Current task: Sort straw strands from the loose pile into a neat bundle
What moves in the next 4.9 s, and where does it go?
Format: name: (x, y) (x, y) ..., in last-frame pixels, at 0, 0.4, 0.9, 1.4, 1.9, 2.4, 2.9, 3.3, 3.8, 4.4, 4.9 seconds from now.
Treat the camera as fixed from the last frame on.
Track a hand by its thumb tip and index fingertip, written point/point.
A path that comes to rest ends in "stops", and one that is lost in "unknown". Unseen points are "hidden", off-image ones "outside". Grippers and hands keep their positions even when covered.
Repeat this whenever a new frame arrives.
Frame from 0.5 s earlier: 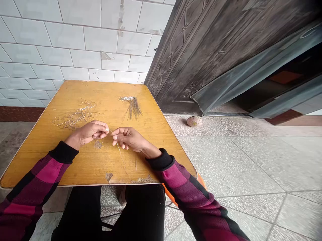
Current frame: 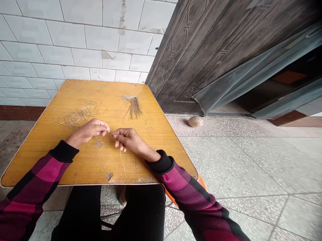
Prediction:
pale straw strand: (122, 158) (122, 155) (117, 151) (135, 150) (129, 152) (127, 149) (127, 154) stops
thin bent straw strand: (103, 138) (103, 137) (103, 138) (103, 137) (100, 133) (102, 135) (103, 137) (104, 136) (105, 135) (114, 133) (113, 133)
left hand: (109, 129)/(104, 135) (106, 129)/(102, 133) (110, 131)/(106, 135) (113, 127)/(112, 129) (105, 122)/(105, 124) unknown
right hand: (113, 135)/(113, 139) (113, 138)/(108, 133) (111, 139)/(111, 139) (133, 131)/(130, 131) (136, 129)/(133, 129) (134, 126)/(133, 128) (130, 128)/(129, 131) (126, 130)/(125, 132) (113, 140)/(111, 141) (116, 130)/(114, 134) (110, 139)/(114, 132)

